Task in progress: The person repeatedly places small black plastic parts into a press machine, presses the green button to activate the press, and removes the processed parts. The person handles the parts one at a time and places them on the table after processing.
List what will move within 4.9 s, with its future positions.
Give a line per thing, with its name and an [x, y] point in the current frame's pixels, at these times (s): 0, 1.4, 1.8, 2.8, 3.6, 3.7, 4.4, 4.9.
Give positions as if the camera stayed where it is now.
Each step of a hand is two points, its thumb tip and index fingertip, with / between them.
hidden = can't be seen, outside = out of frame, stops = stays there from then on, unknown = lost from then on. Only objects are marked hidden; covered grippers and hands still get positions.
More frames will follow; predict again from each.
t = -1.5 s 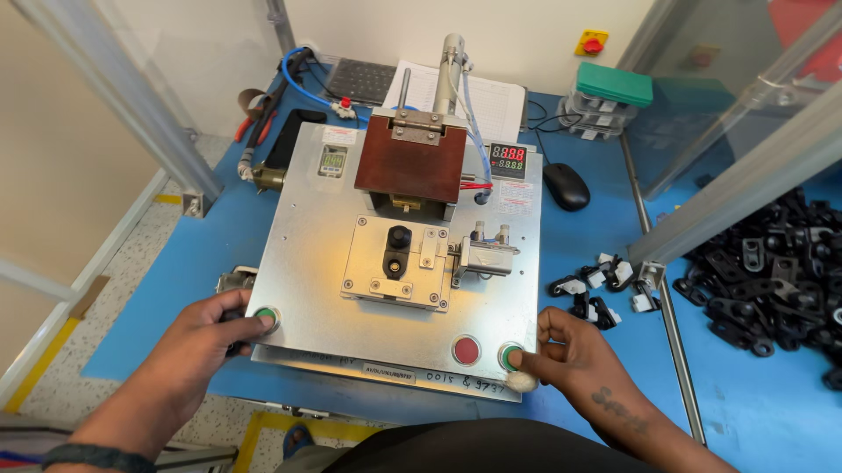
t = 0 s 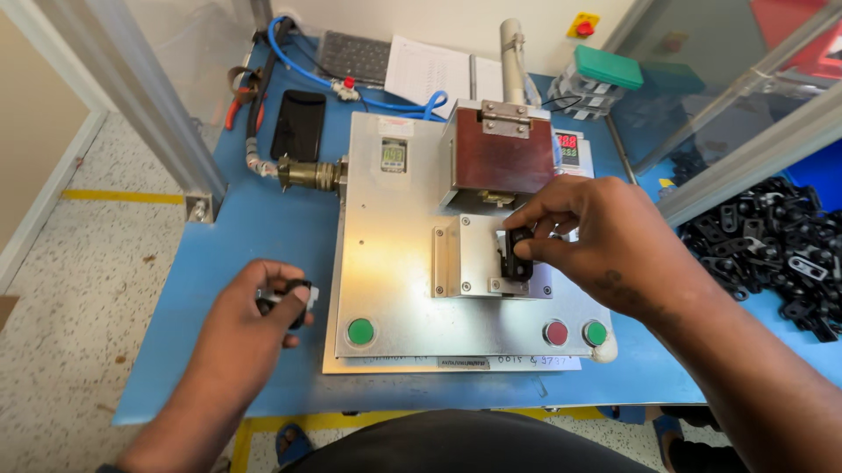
black plastic part with white connector: [287, 300] [298, 328] [306, 327] [302, 323] [313, 319] [305, 319] [297, 325] [306, 327]
left hand: [307, 289]/[304, 284] [364, 327]/[344, 322] [360, 330]/[345, 323] [357, 324]/[343, 317] [359, 325]/[341, 312] [342, 320]/[334, 307] [308, 314]/[304, 305] [333, 321]/[335, 314]
right hand: [517, 249]/[510, 220] [484, 244]/[488, 215] [514, 246]/[512, 223] [499, 247]/[496, 223] [583, 314]/[597, 290] [596, 290]/[621, 234] [524, 252]/[521, 238] [516, 241]/[519, 236]

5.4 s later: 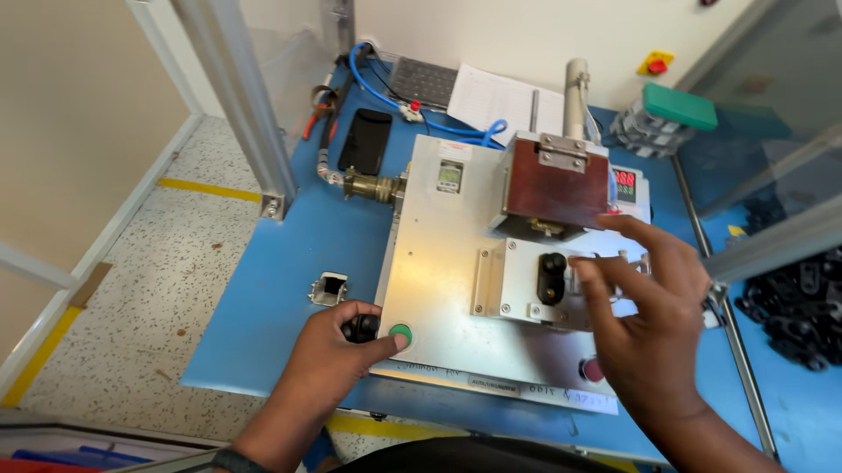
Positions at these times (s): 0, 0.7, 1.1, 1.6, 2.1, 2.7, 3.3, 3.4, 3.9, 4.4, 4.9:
black plastic part with white connector: [360, 327] [347, 323] [325, 316] [500, 260] [402, 205] [355, 315] [346, 314] [344, 317] hidden hidden hidden
black plastic part with white connector: [551, 279] [551, 279] [551, 279] [551, 279] [437, 221] hidden hidden hidden hidden hidden hidden
black plastic part with white connector: [674, 315] [674, 315] [674, 315] [667, 309] [563, 284] [547, 277] [547, 277] [547, 277] [550, 275] [554, 276] [551, 282]
left hand: [405, 338]/[393, 327] [394, 339]/[376, 334] [376, 325]/[352, 318] [544, 278]/[524, 238] [448, 211]/[436, 197] [404, 332]/[391, 320] [393, 331]/[380, 323] [396, 328]/[383, 321] outside outside [340, 318]/[341, 291]
right hand: [583, 276]/[583, 273] [618, 371]/[621, 380] [651, 317]/[645, 317] [649, 303]/[652, 288] [567, 280]/[559, 256] [605, 315]/[631, 272] [620, 364]/[626, 369] [628, 359]/[637, 356] [562, 275]/[572, 257] [561, 271]/[571, 276] [556, 269]/[569, 276]

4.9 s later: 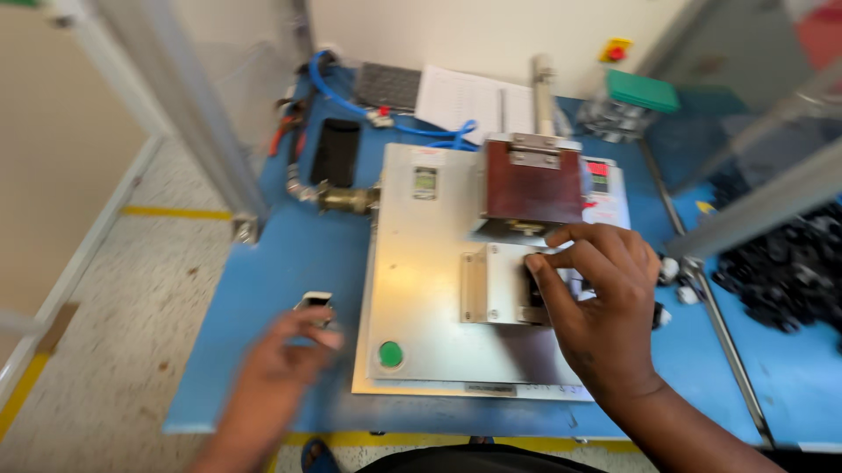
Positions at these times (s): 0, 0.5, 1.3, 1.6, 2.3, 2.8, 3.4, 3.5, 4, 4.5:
black plastic part with white connector: [537, 281] [534, 278] [534, 278] [534, 278] [406, 225] [342, 350] [341, 352] [342, 346] [304, 366] [273, 347]
black plastic part with white connector: [659, 315] [659, 315] [654, 322] [652, 324] [538, 280] [528, 278] [500, 273] [500, 273] [537, 274] [535, 277]
left hand: [328, 339]/[326, 311] [380, 351]/[369, 347] [355, 339]/[327, 322] [499, 282]/[481, 243] [427, 218]/[408, 204] [371, 344]/[368, 342] [382, 350]/[377, 348] [385, 350]/[380, 346] [326, 348]/[330, 346] [281, 321]/[307, 318]
right hand: [541, 268]/[554, 274] [618, 363]/[620, 373] [625, 327]/[623, 316] [643, 319]/[651, 311] [540, 280]/[538, 256] [529, 276]/[530, 244] [607, 363]/[607, 350] [606, 358]/[615, 355] [526, 274]/[538, 254] [544, 268]/[555, 270]

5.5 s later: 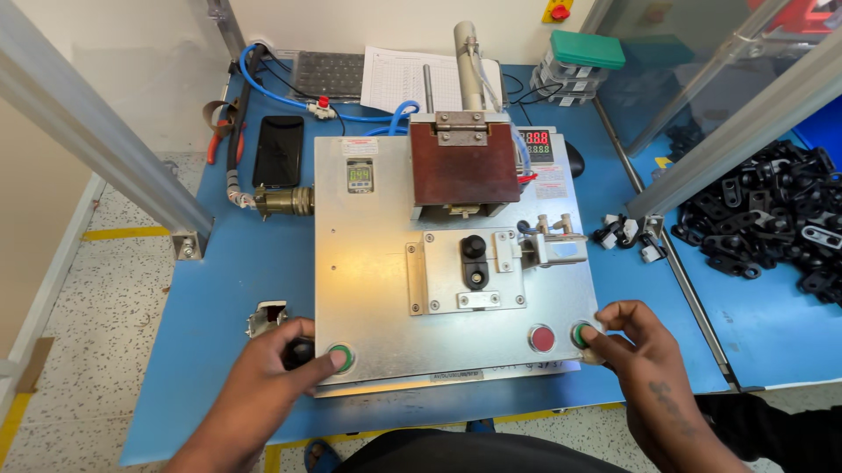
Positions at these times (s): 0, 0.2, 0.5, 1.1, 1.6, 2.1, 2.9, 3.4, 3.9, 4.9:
black plastic part with white connector: [299, 352] [295, 354] [295, 351] [294, 348] [279, 350] [328, 289] [284, 204] [298, 348] [286, 353] [253, 375]
black plastic part with white connector: [474, 261] [474, 261] [474, 261] [474, 261] [474, 261] [474, 261] [322, 222] [308, 342] [301, 346] [284, 348]
black plastic part with white connector: [605, 235] [605, 235] [605, 235] [605, 235] [605, 235] [595, 233] [483, 257] [487, 251] [462, 254] [476, 260]
left hand: [351, 350]/[341, 348] [348, 351]/[331, 350] [346, 350]/[336, 351] [346, 351]/[336, 350] [329, 351]/[315, 350] [377, 291]/[351, 270] [336, 194]/[313, 188] [352, 349]/[342, 341] [345, 348]/[331, 344] [279, 356]/[288, 355]
right hand: [583, 326]/[595, 324] [574, 325]/[582, 323] [572, 325]/[581, 323] [568, 325]/[573, 326] [563, 326]/[569, 324] [600, 237]/[583, 214] [471, 257]/[483, 242] [484, 268]/[499, 224] [580, 332]/[576, 328] [468, 256]/[477, 248]

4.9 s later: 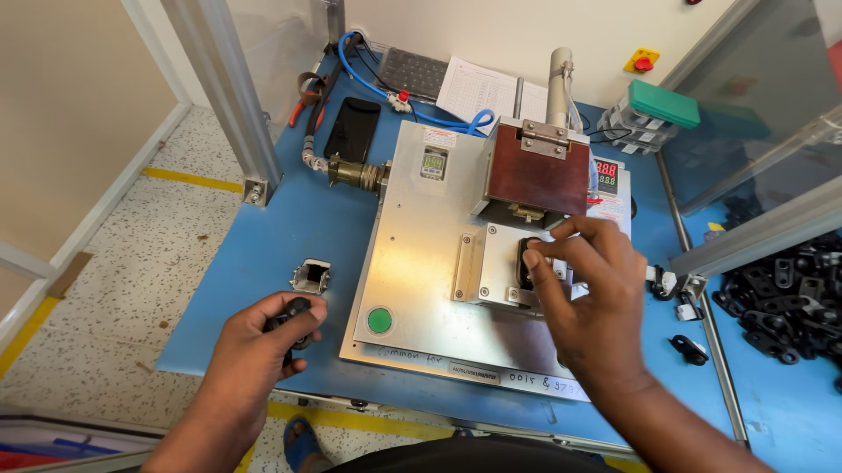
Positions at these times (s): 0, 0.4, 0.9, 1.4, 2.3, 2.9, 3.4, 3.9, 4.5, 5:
black plastic part with white connector: [291, 319] [301, 308] [333, 306] [322, 305] [392, 264] [401, 192] [321, 312] [325, 301] hidden hidden
black plastic part with white connector: [326, 302] [320, 300] [349, 303] [338, 304] hidden hidden hidden hidden hidden hidden
black plastic part with white connector: [529, 263] [529, 263] [529, 263] [529, 263] [529, 263] [443, 203] [341, 302] [340, 297] hidden hidden
black plastic part with white connector: [688, 349] [688, 349] [688, 349] [688, 349] [692, 345] [547, 265] [530, 262] stops
left hand: [320, 308]/[325, 311] [346, 303]/[349, 293] [379, 321]/[371, 318] [379, 321]/[358, 314] [441, 271]/[411, 254] [455, 204]/[441, 196] [371, 304]/[361, 296] [378, 319]/[368, 294] [117, 366]/[103, 352] unknown
right hand: [524, 257]/[534, 250] [536, 245]/[548, 258] [576, 260]/[580, 266] [602, 359]/[600, 364] [684, 349]/[693, 345] [556, 260]/[555, 236] [525, 260]/[526, 231] [593, 352]/[595, 354] [576, 291]/[592, 240] [538, 242]/[551, 249]

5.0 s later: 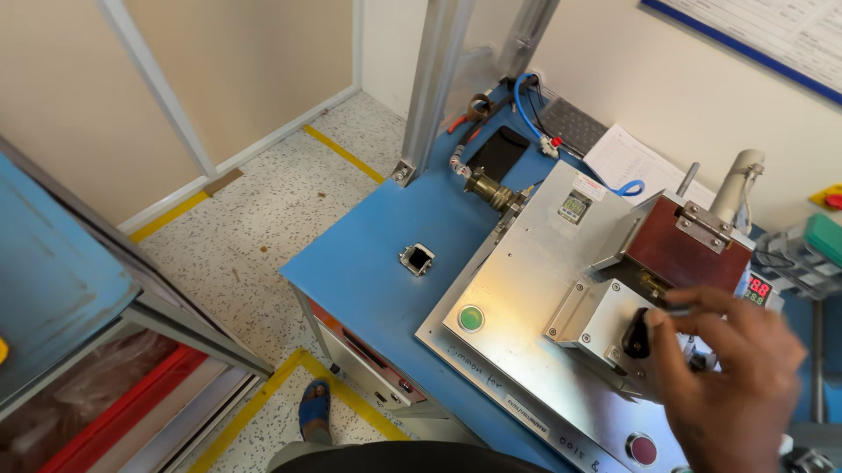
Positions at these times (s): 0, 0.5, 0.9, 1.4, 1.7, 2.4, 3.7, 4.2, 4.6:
black plastic part with white connector: [641, 332] [641, 332] [641, 332] [641, 332] [641, 332] [641, 332] [639, 332] [468, 226] [416, 306]
black plastic part with white connector: hidden hidden hidden outside outside outside [780, 402] [650, 329] [637, 337]
right hand: [654, 322]/[665, 334] [663, 317]/[670, 344] [690, 366]/[695, 369] outside [668, 469]/outside outside [802, 419]/[791, 398] [638, 351]/[664, 322] [615, 393]/[638, 348]

